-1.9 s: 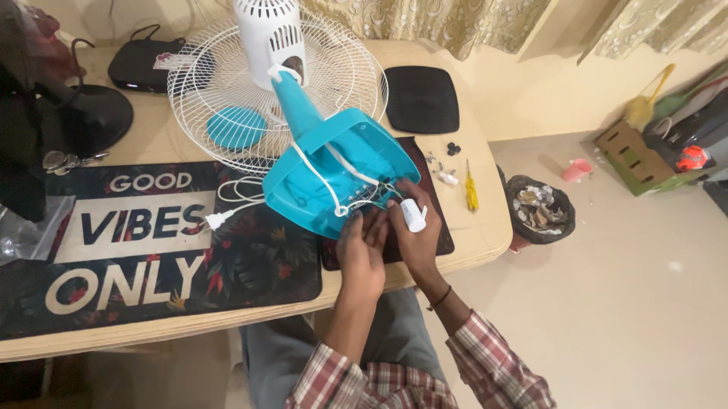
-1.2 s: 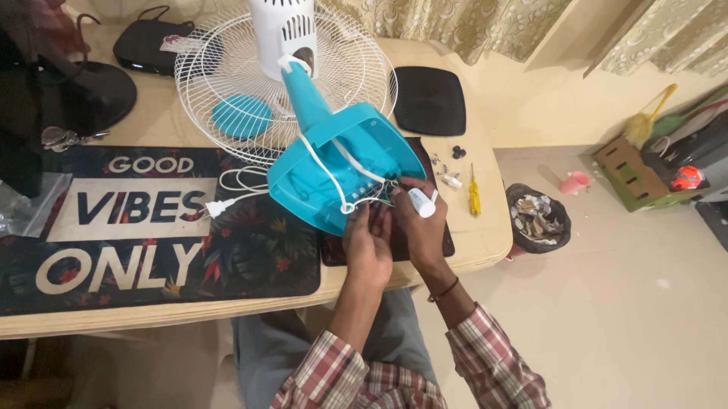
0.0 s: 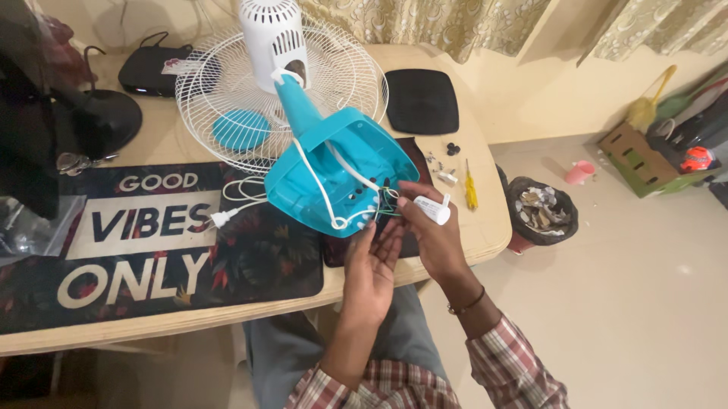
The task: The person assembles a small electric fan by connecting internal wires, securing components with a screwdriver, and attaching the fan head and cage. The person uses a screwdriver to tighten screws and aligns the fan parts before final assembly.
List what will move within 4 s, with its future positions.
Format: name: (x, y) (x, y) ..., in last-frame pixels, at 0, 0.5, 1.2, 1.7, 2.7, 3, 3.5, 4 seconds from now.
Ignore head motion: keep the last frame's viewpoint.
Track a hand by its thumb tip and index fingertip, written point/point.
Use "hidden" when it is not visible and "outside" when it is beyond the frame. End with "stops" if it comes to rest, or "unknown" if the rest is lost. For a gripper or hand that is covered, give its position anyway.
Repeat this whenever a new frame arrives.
white power cord with plug: (245, 195) (245, 195) (252, 202) (243, 208) (267, 216) (274, 214) (258, 214) (239, 266)
switch block with white push buttons: (373, 214) (361, 224) (368, 235) (365, 227) (385, 219) (393, 212) (405, 203) (389, 211)
white cylindrical capacitor: (432, 209) (422, 216) (431, 223) (428, 209) (448, 200) (445, 193) (455, 182) (440, 192)
left hand: (368, 228)/(378, 219) (373, 228)/(362, 225) (333, 209)/(321, 197) (340, 193)/(345, 189) (259, 266)/(271, 262) (323, 278)/(334, 271) (320, 239)/(295, 211) (316, 243)/(295, 228)
right hand: (403, 202)/(399, 186) (393, 207)/(388, 191) (396, 218)/(398, 208) (393, 206)/(395, 199) (412, 197)/(416, 187) (413, 192)/(416, 184) (422, 181)/(426, 174) (410, 194)/(413, 187)

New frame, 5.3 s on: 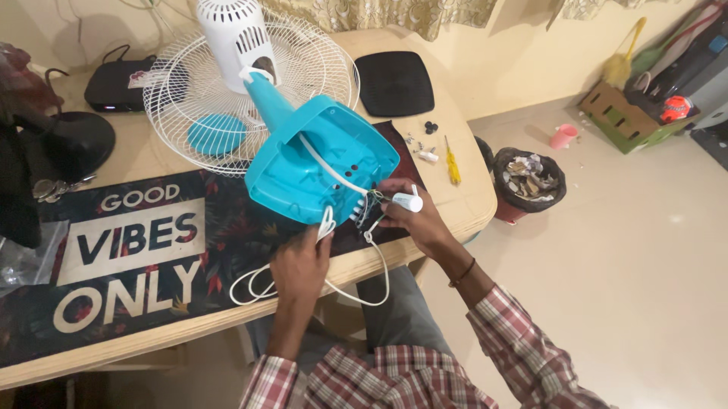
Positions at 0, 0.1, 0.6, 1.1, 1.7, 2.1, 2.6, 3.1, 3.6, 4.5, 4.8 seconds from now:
teal and white table fan: (274, 109) (274, 109) (274, 109) (274, 109) (274, 109) (274, 109) (272, 115) (267, 98) (264, 95) stops
white power cord with plug: (267, 284) (260, 284) (248, 281) (254, 276) (239, 253) stops
switch block with white push buttons: (361, 211) (360, 211) (359, 215) (348, 215) (348, 215) (348, 215) (348, 215) (348, 215) (348, 215) (345, 210) (353, 206)
white cylindrical capacitor: (407, 201) (407, 201) (410, 201) (396, 216) (379, 208) stops
left hand: (329, 237)/(320, 233) (324, 241)/(313, 239) (259, 237)/(242, 236) (279, 219)/(256, 208) (261, 236)/(244, 224) (314, 245)/(289, 227) (307, 194)/(284, 182) (301, 175)/(287, 170) (307, 189)/(289, 177) (338, 225)/(334, 220) (349, 218)/(345, 213)
right hand: (386, 208)/(383, 188) (385, 207)/(383, 189) (393, 208)/(396, 187) (396, 206)/(395, 193) (396, 210)/(406, 178) (387, 171)/(406, 128) (357, 159)/(355, 133) (355, 145)/(356, 132) (361, 138)/(369, 110) (355, 234)/(361, 212) (367, 220)/(373, 206)

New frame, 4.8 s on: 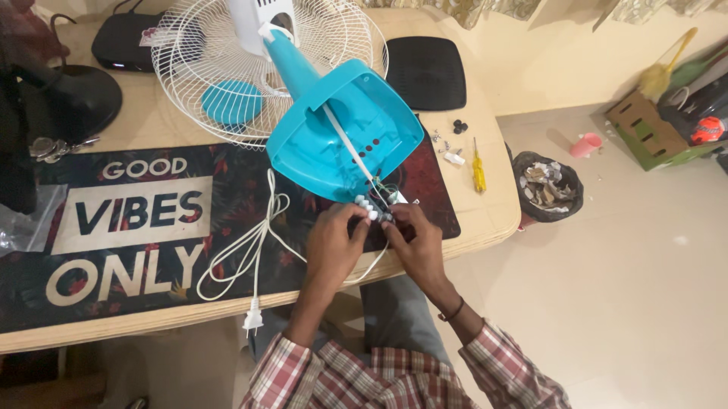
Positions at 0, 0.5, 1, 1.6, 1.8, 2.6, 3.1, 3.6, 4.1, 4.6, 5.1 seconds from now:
teal and white table fan: (296, 70) (296, 70) (296, 70) (296, 70) (296, 70) (296, 70) (296, 70) (296, 70) (294, 77) (273, 87) (271, 85)
switch block with white push buttons: (373, 209) (382, 200) (391, 196) (387, 194) (393, 194) (396, 196) (364, 216) (337, 229) stops
left hand: (367, 221)/(363, 215) (369, 221)/(358, 194) (373, 209)/(367, 190) (368, 205)/(362, 194) (374, 206)/(366, 194) (357, 202)/(354, 191) (321, 228)/(321, 218) (277, 204)/(268, 192) (246, 136)/(279, 127) (201, 159)/(234, 136) (205, 159)/(232, 147)
right hand: (385, 224)/(394, 210) (408, 207)/(408, 197) (417, 198)/(420, 188) (414, 198)/(418, 189) (418, 192)/(422, 183) (419, 195)/(420, 188) (386, 224)/(385, 214) (412, 207)/(413, 190) (382, 150)/(377, 116) (353, 154)/(354, 138) (378, 165)/(387, 118)

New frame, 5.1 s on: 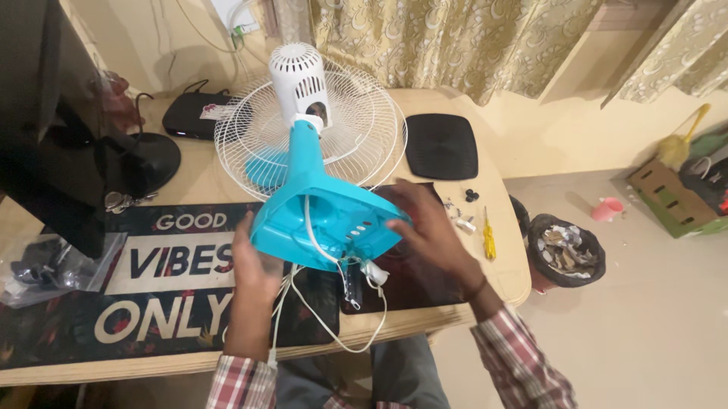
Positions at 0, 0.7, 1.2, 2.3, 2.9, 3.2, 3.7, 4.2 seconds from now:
teal and white table fan: (305, 157) (313, 150) (313, 150) (297, 145) (295, 145) (300, 147) (296, 156) (299, 156)
left hand: (246, 216)/(269, 206) (263, 196)/(264, 186) (269, 230)/(259, 217) (245, 237)/(264, 224) (201, 230)/(227, 213) (176, 207)/(208, 197) (158, 192)/(185, 190) (168, 187)/(183, 187)
right hand: (392, 225)/(400, 185) (420, 165)/(429, 138) (319, 113)/(339, 48) (292, 97)/(297, 45) (309, 96)/(332, 39) (324, 99)/(359, 51) (336, 121)/(367, 77) (385, 120)/(380, 92)

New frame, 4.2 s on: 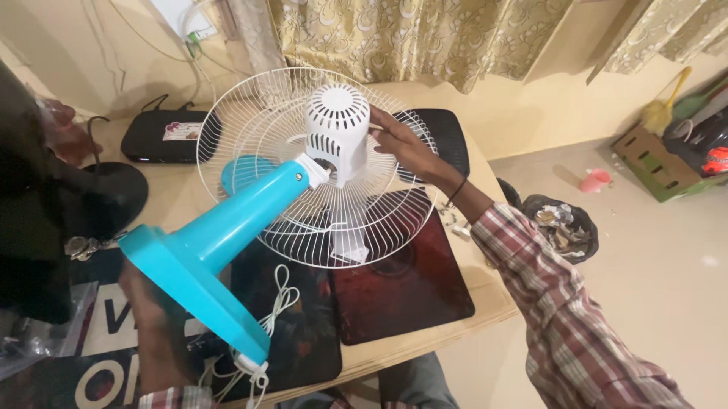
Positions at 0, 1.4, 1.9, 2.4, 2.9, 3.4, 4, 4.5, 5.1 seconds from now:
teal and white table fan: (282, 187) (304, 178) (297, 181) (295, 181) (294, 188) (287, 193) (283, 201) (286, 201) (290, 201)
left hand: (138, 242)/(155, 238) (354, 140)/(317, 77) (349, 152)/(324, 83) (348, 150)/(336, 90) (345, 150)/(316, 83) (340, 162)/(303, 95) (338, 174)/(310, 101) (344, 174)/(312, 94) (345, 168)/(307, 97)
right hand: (373, 135)/(364, 103) (355, 163)/(361, 95) (345, 188)/(347, 111) (337, 182)/(346, 115) (334, 179)/(344, 121) (364, 175)/(378, 129) (347, 200)/(368, 123) (336, 192)/(346, 125) (336, 189)/(349, 127)

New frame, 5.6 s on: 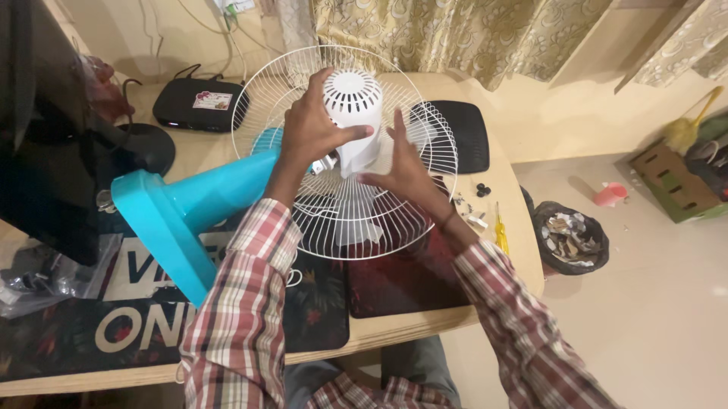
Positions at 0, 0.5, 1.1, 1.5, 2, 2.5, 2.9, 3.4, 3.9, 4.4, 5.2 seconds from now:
teal and white table fan: (309, 170) (309, 173) (316, 170) (309, 168) (294, 163) (285, 157) (290, 162) (288, 163) (274, 147) (285, 132) (305, 136)
left hand: (370, 135)/(331, 68) (368, 141)/(327, 72) (371, 141)/(337, 72) (364, 148)/(329, 61) (345, 142)/(329, 66) (337, 137)/(325, 59) (343, 149)/(365, 89) (342, 141)/(349, 92) (328, 137)/(333, 47) (335, 134)/(304, 47) (335, 134)/(325, 64)
right hand: (360, 180)/(402, 112) (343, 165)/(390, 93) (344, 158)/(392, 100) (338, 169)/(390, 95) (371, 174)/(377, 114) (357, 171)/(345, 114) (354, 176)/(348, 128) (354, 175)/(346, 123) (334, 142)/(352, 58) (317, 140)/(342, 80) (380, 95)/(378, 104)

